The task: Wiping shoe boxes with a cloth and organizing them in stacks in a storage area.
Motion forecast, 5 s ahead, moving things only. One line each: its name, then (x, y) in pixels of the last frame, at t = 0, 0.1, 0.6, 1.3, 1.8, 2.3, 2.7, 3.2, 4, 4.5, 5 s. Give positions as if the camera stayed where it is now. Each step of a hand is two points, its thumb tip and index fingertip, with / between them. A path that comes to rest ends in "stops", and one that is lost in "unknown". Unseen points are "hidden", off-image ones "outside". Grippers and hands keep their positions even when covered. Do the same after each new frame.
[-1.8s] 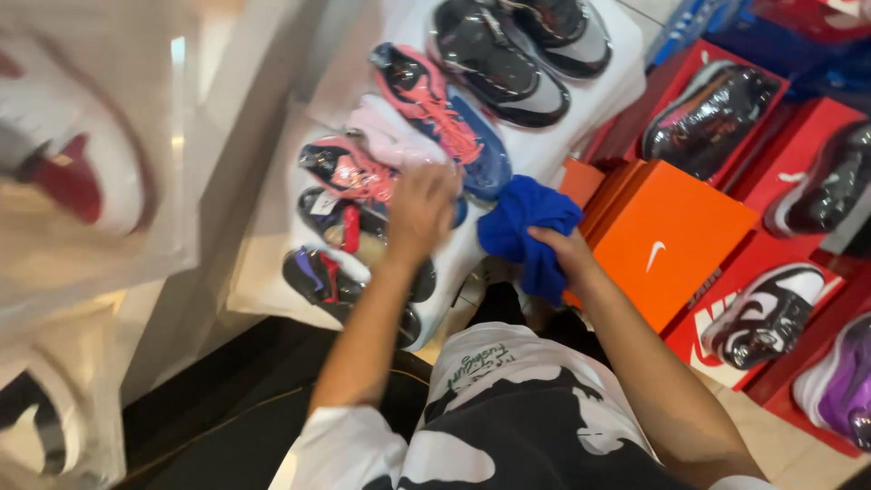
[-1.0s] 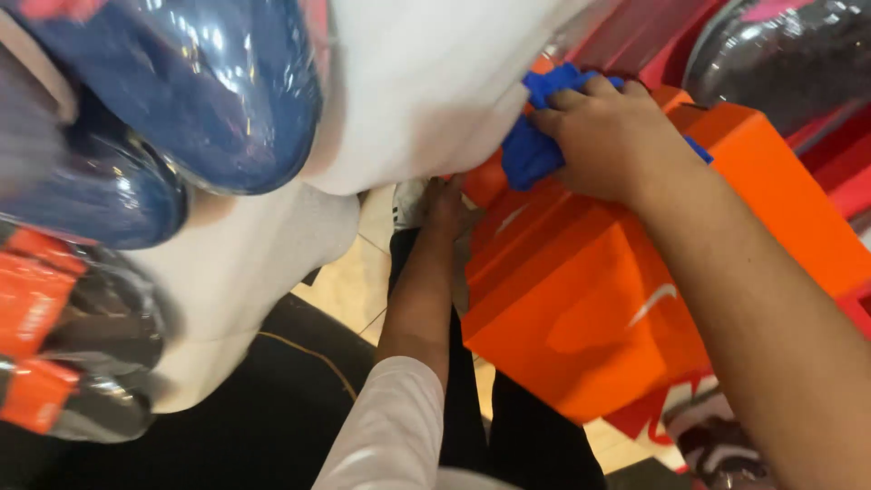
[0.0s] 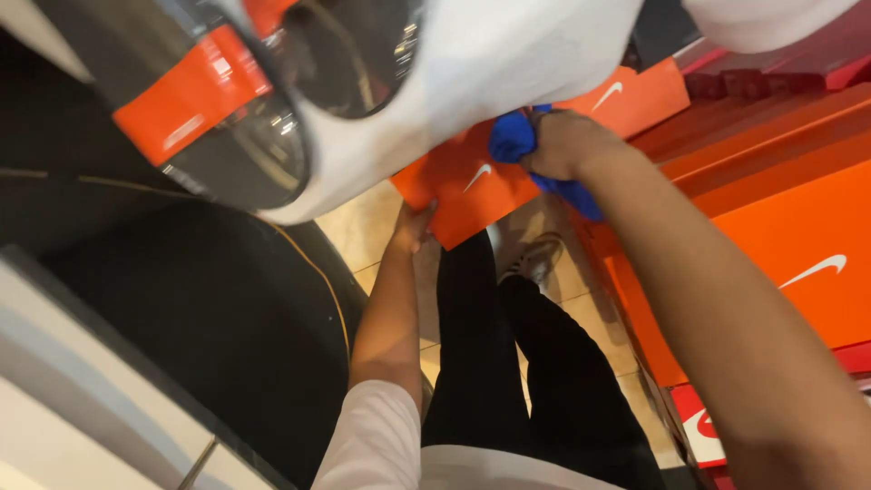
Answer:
blue cloth: (528, 150) (514, 154) (499, 264) outside outside outside (813, 177) (801, 297) outside outside outside
orange Nike shoe box: (470, 180) (457, 190) (434, 302) (797, 349) (777, 326) (779, 336) (818, 330) (821, 328) (800, 314) (847, 324) (839, 316)
left hand: (435, 197)/(419, 192) (425, 212)/(411, 207) (378, 328)/(367, 310) (753, 338)/(677, 265) (751, 288)/(708, 227) (747, 294)/(700, 227) (721, 284)/(687, 229) (745, 283)/(705, 226) (749, 292)/(696, 231) outside/(845, 218) (861, 308)/(826, 220)
right hand: (527, 163)/(534, 136) (508, 170)/(517, 141) (501, 301)/(516, 240) outside (832, 345)/outside outside (731, 259)/(789, 183) (736, 358)/(833, 303) outside outside outside

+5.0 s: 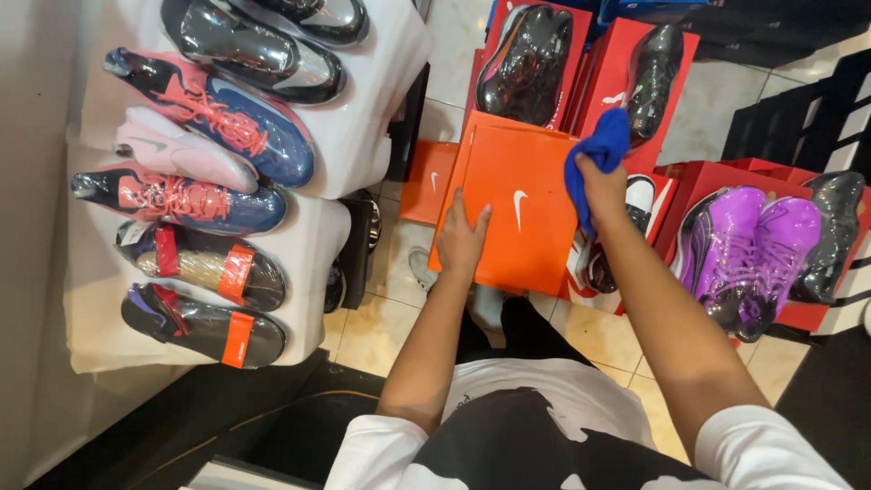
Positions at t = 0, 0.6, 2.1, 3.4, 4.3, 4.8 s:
blue cloth: (596, 163) (602, 239) (528, 204) (403, 194) (332, 304) (513, 233)
orange Nike shoe box: (519, 208) (513, 187) (529, 219) (508, 198) stops
orange Nike shoe box: (431, 182) (431, 182) (431, 182) (424, 232) (358, 350) (448, 294)
left hand: (488, 210)/(458, 193) (489, 208)/(457, 210) (469, 208)/(458, 183) (417, 260)/(412, 260) (378, 395)/(382, 393) (379, 363)/(372, 345)
right hand: (574, 166)/(585, 161) (589, 228)/(603, 230) (526, 241)/(523, 191) (418, 189)/(395, 186) (322, 320)/(333, 302) (495, 258)/(503, 239)

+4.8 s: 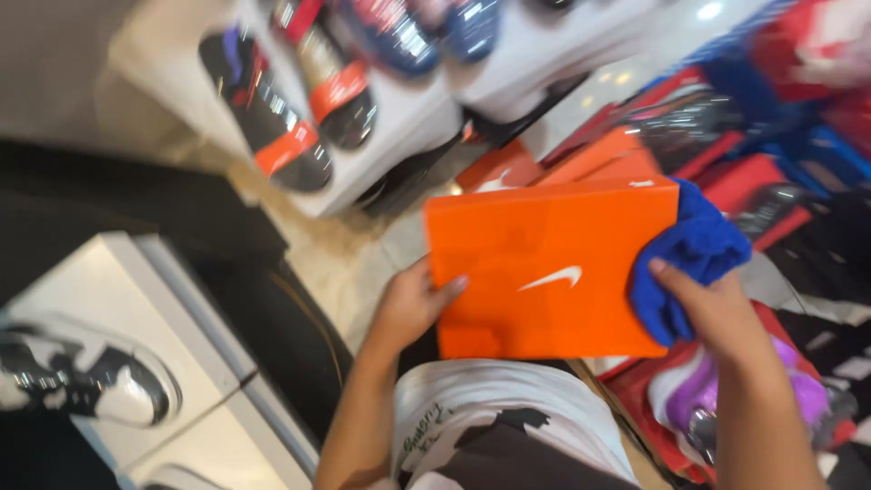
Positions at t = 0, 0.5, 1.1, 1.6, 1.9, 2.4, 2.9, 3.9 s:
blue cloth: (685, 259) (713, 242) (615, 190) (547, 151) (656, 181) (650, 204) (729, 226) (671, 313)
orange Nike shoe box: (551, 272) (617, 238) (628, 237) (619, 240) (608, 234) (626, 225) (629, 234) (648, 231)
left hand: (462, 285)/(452, 267) (555, 198)/(532, 180) (558, 186)/(540, 152) (541, 201)/(532, 170) (555, 180)/(538, 147) (562, 179)/(545, 141) (572, 186)/(553, 149) (658, 223)/(684, 198)
right hand: (650, 268)/(662, 258) (651, 275)/(708, 238) (572, 223)/(616, 184) (544, 150)/(567, 163) (643, 161)/(666, 177) (608, 256)/(638, 203) (659, 258)/(713, 224) (651, 279)/(647, 296)

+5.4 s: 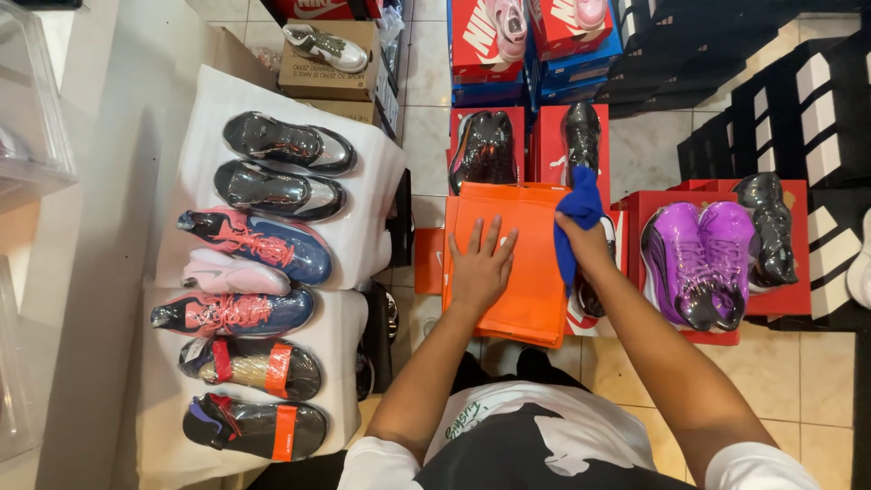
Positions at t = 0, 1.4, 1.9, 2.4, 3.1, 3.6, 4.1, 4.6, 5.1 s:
blue cloth: (577, 220) (551, 339) (570, 275) (448, 300) (575, 180) (655, 207) (668, 233) (665, 254) (659, 258)
orange Nike shoe box: (510, 261) (515, 247) (513, 258) (521, 254) (550, 258) (567, 249) (575, 241) (574, 243) (576, 251)
left hand: (511, 255)/(518, 232) (533, 253)/(523, 219) (556, 312)/(559, 255) (438, 283)/(432, 268) (589, 219)/(571, 181) (681, 244)/(693, 210) (695, 264)/(706, 232) (684, 289)/(697, 258) (662, 292)/(675, 258)
right hand: (549, 220)/(569, 218) (549, 328)/(542, 330) (567, 287)/(554, 285) (554, 262)/(573, 226) (718, 241)/(648, 215) (719, 226)/(669, 221) (716, 209)/(667, 201) (707, 203)/(657, 206) (726, 211)/(665, 209)

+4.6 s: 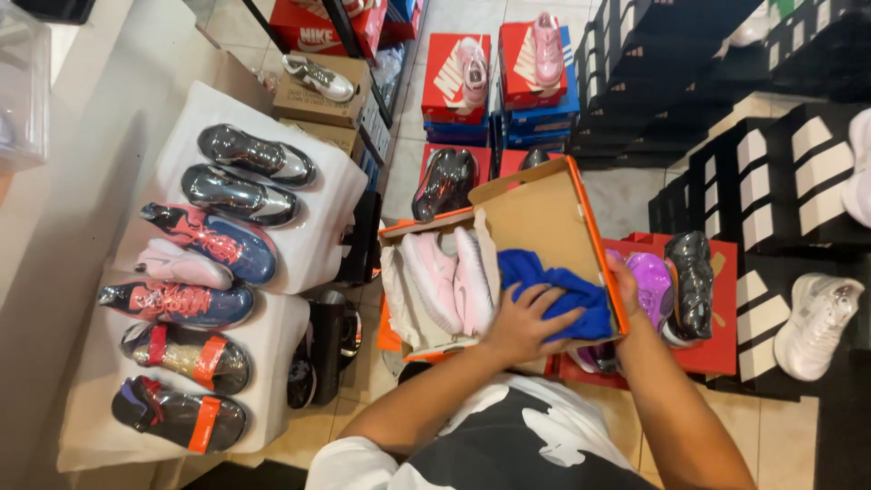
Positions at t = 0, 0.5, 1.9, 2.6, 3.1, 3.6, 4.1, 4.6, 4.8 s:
blue cloth: (555, 294) (549, 297) (404, 332) (379, 421) (408, 417) outside (384, 480) (397, 449) (394, 432)
orange Nike shoe box: (476, 275) (474, 281) (408, 297) (399, 293) (385, 323) (312, 463) (370, 429) (383, 408) (381, 394)
left hand: (570, 329)/(581, 300) (551, 330)/(561, 299) (399, 323)/(416, 316) (395, 380)/(411, 382) (379, 388)/(393, 379) outside (368, 462)/(373, 471) (378, 434)/(381, 440) (378, 423)/(382, 425)
right hand: (612, 254)/(571, 251) (618, 261)/(573, 255) (355, 331)/(382, 275) (412, 235)/(413, 200) (412, 264)/(422, 253) (355, 433)/(353, 393) (400, 406)/(403, 387) (406, 384)/(405, 370) (402, 372)/(401, 359)

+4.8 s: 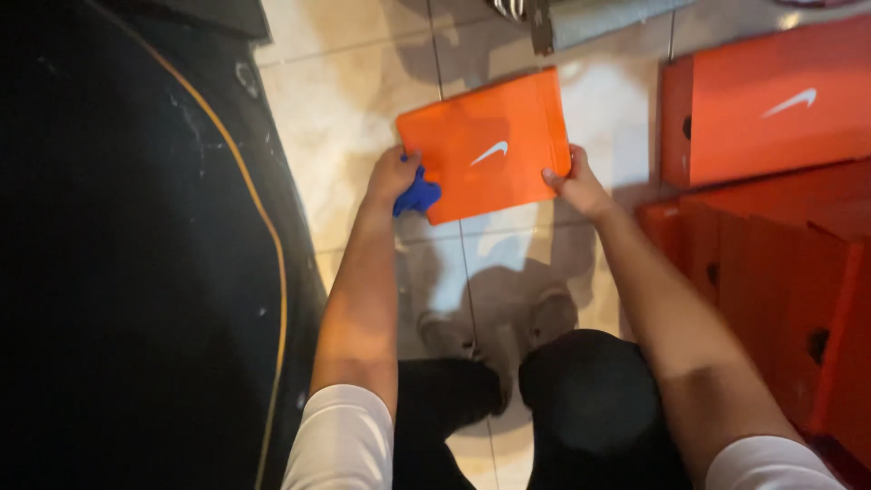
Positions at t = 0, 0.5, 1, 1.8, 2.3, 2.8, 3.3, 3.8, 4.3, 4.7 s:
blue cloth: (415, 193) (415, 150) (421, 173) (441, 284) hidden hidden outside hidden hidden hidden
orange Nike shoe box: (486, 147) (485, 117) (481, 107) (467, 128) stops
left hand: (419, 155)/(413, 158) (417, 112)/(407, 113) (435, 141)/(409, 104) (420, 262)/(418, 248) unknown
right hand: (543, 172)/(560, 152) (541, 138)/(557, 117) (528, 128)/(547, 98) (465, 269)/(468, 244) unknown

